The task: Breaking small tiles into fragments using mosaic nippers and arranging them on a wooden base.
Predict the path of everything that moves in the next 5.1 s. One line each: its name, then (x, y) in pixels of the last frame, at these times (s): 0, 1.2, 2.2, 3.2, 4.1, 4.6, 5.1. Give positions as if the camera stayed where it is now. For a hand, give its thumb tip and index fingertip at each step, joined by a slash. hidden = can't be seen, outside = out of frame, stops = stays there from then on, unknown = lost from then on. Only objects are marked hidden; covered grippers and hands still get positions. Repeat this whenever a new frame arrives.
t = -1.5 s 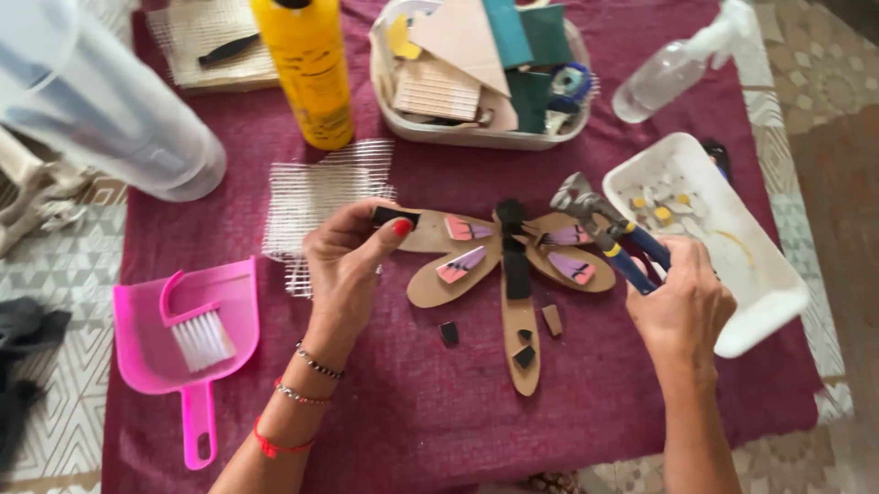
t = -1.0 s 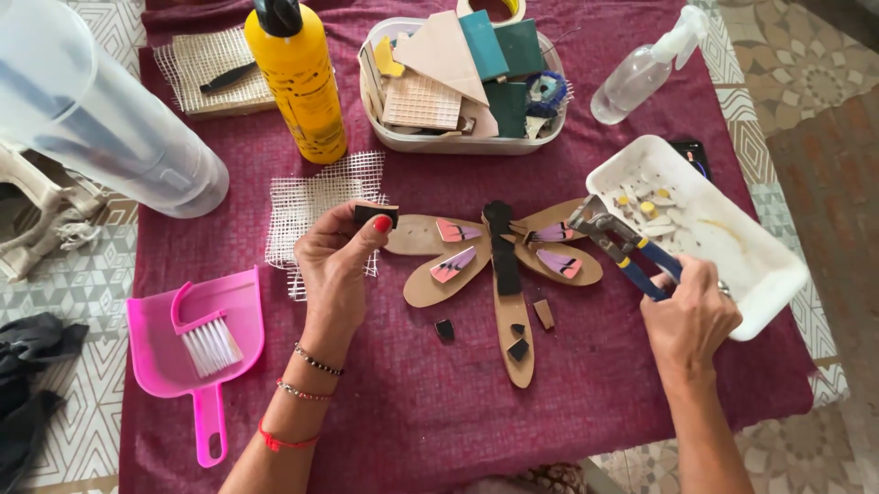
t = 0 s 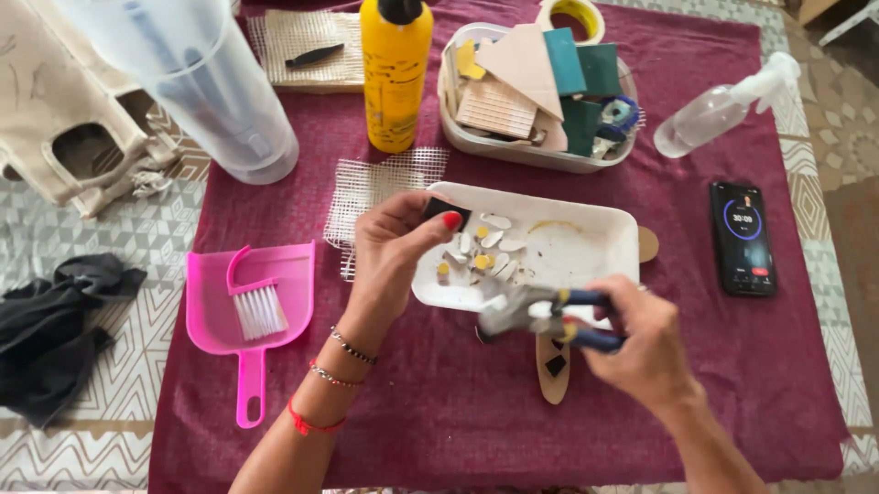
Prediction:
blue-handled tile nippers: (544, 313) (544, 259) (545, 261) (542, 267) (548, 258) stops
small black tile piece: (446, 213) (483, 233) stops
left hand: (462, 218)/(449, 201) (493, 244)/(485, 224) stops
right hand: (557, 320)/(579, 300) (576, 275)/(582, 244) (581, 272)/(580, 246) (563, 277)/(579, 259) (569, 273)/(583, 244) stops

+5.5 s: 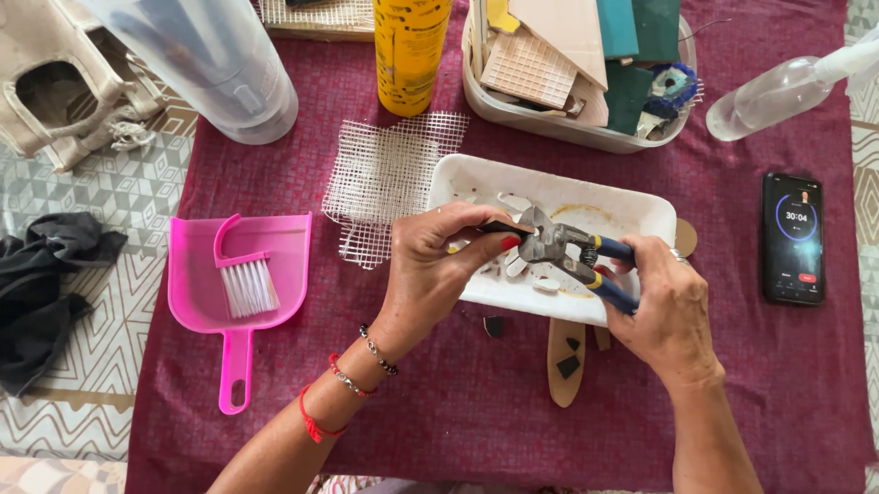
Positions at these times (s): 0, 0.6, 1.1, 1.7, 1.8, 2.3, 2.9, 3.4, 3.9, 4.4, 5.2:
blue-handled tile nippers: (573, 254) (575, 257) (580, 243) (573, 252) (573, 252) (572, 257) (574, 261) (575, 246) (624, 251) (570, 237) (569, 245)
small black tile piece: (504, 228) (502, 234) (494, 216) (502, 220) (504, 222) (506, 227) (507, 230) (493, 215) (487, 205) (490, 209) (502, 219)
left hand: (519, 239)/(513, 218) (516, 241)/(512, 238) (505, 227)/(504, 215) (507, 229)/(512, 209) (508, 231)/(512, 215) (514, 237)/(519, 224) (512, 241)/(518, 230) (502, 222)/(504, 210) (490, 218)/(492, 193) (492, 217)/(488, 190) (506, 232)/(500, 202)
right hand: (600, 271)/(616, 251) (596, 276)/(618, 256) (596, 273)/(629, 251) (600, 286)/(618, 236) (599, 288)/(616, 235) (591, 290)/(607, 241) (603, 293)/(613, 256) (595, 272)/(629, 262) (619, 276)/(644, 236) (591, 278)/(611, 232) (584, 284)/(603, 238)

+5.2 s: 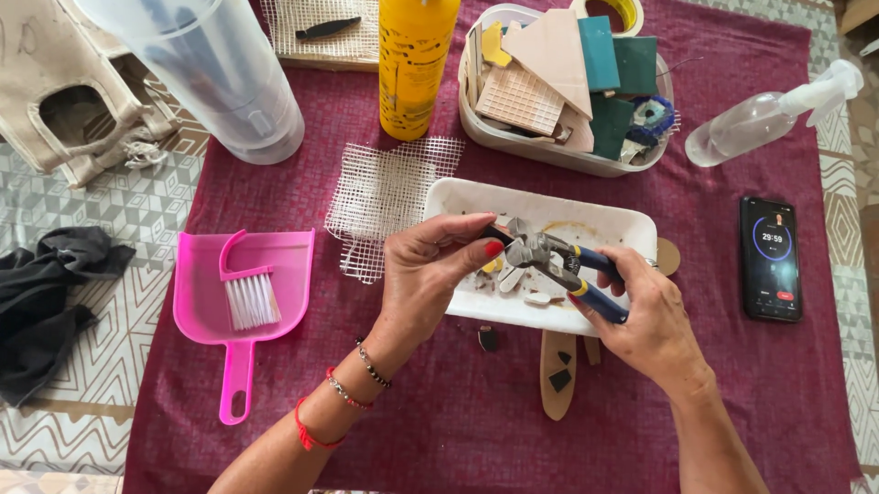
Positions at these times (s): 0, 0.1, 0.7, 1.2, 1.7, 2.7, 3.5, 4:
right hand: (575, 299)/(592, 257) (574, 298)/(591, 258) (570, 299)/(587, 274) (572, 301)/(593, 283) (577, 297)/(597, 283) (577, 304)/(592, 277) (577, 305)/(596, 286) (576, 303)/(595, 278)

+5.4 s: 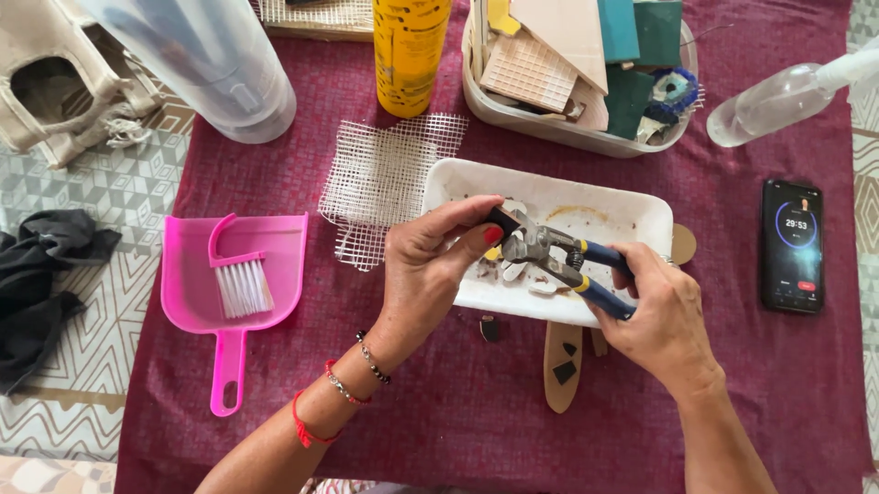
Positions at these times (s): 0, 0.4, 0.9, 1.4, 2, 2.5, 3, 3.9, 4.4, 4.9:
left hand: (496, 235)/(497, 201) (496, 235)/(497, 201) (498, 235)/(498, 202) (500, 236)/(500, 207) (500, 235)/(500, 202) (498, 233)/(498, 203) (495, 234)/(488, 185) (498, 230)/(490, 188) (501, 233)/(500, 203) (501, 234)/(503, 207)
right hand: (586, 293)/(604, 259) (587, 291)/(603, 265) (587, 295)/(604, 273) (582, 296)/(606, 278) (584, 296)/(605, 274) (583, 298)/(603, 277) (578, 299)/(606, 283) (587, 285)/(621, 242) (585, 291)/(605, 248) (594, 285)/(608, 263)

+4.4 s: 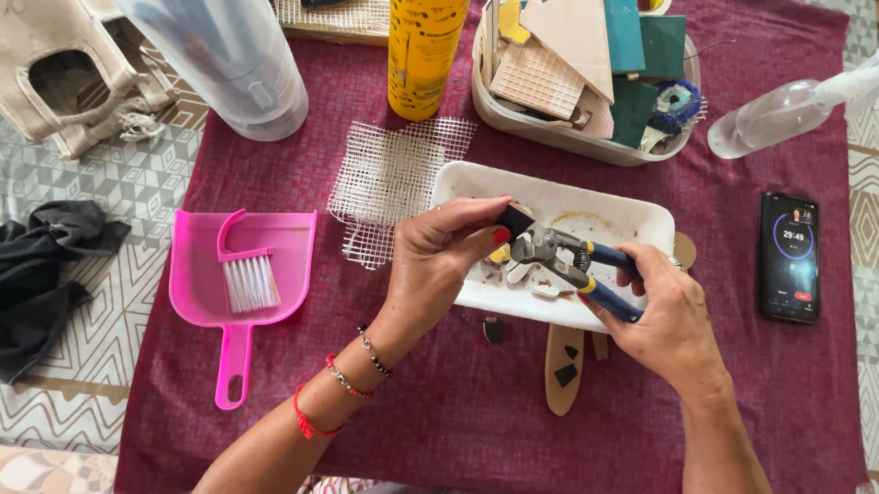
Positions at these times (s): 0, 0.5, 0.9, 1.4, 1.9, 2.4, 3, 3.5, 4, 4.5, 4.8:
blue-handled tile nippers: (569, 257) (568, 260) (565, 263) (568, 267) (565, 266) (565, 265) (563, 255) (654, 237) (633, 241) (575, 256) (573, 259)
small black tile piece: (514, 221) (515, 223) (514, 225) (515, 227) (512, 226) (511, 223) (503, 213) (491, 220) (503, 212) (495, 221) (501, 224)
left hand: (507, 235)/(507, 205) (507, 236)/(510, 209) (507, 236)/(510, 210) (507, 238)/(508, 213) (505, 237)/(505, 212) (505, 234)/(505, 209) (497, 222)/(495, 193) (502, 232)/(480, 204) (453, 190)/(488, 189) (505, 226)/(501, 211) (508, 231)/(505, 214)
right hand: (586, 295)/(607, 253) (595, 290)/(609, 268) (597, 293)/(610, 275) (610, 297)/(613, 282) (591, 293)/(609, 280) (597, 289)/(609, 281) (588, 292)/(615, 287) (634, 273)/(648, 262) (622, 276)/(645, 258) (593, 292)/(617, 261) (591, 294)/(614, 263)

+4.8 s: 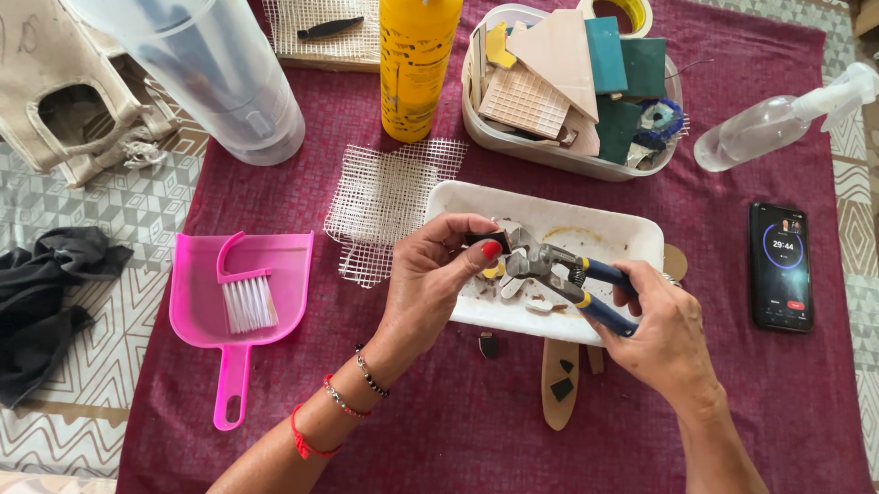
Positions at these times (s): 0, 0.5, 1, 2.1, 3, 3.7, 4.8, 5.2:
blue-handled tile nippers: (564, 273) (565, 278) (578, 262) (564, 280) (579, 260) (564, 273) (564, 270) (581, 262)
small black tile piece: (490, 242) (489, 246) (491, 236) (495, 253) (494, 239) (497, 242) (494, 237) (475, 229)
left hand: (497, 248)/(494, 231) (497, 250)/(493, 230) (490, 241)/(491, 225) (502, 255)/(499, 232) (487, 238)/(496, 226) (493, 246)/(493, 232) (493, 244)/(487, 222) (479, 233)/(486, 206)
right hand: (583, 307)/(605, 276) (591, 309)/(602, 292) (597, 302)/(617, 278) (578, 312)/(601, 285) (595, 299)/(622, 282) (580, 308)/(603, 273) (582, 307)/(600, 291) (593, 305)/(615, 280)

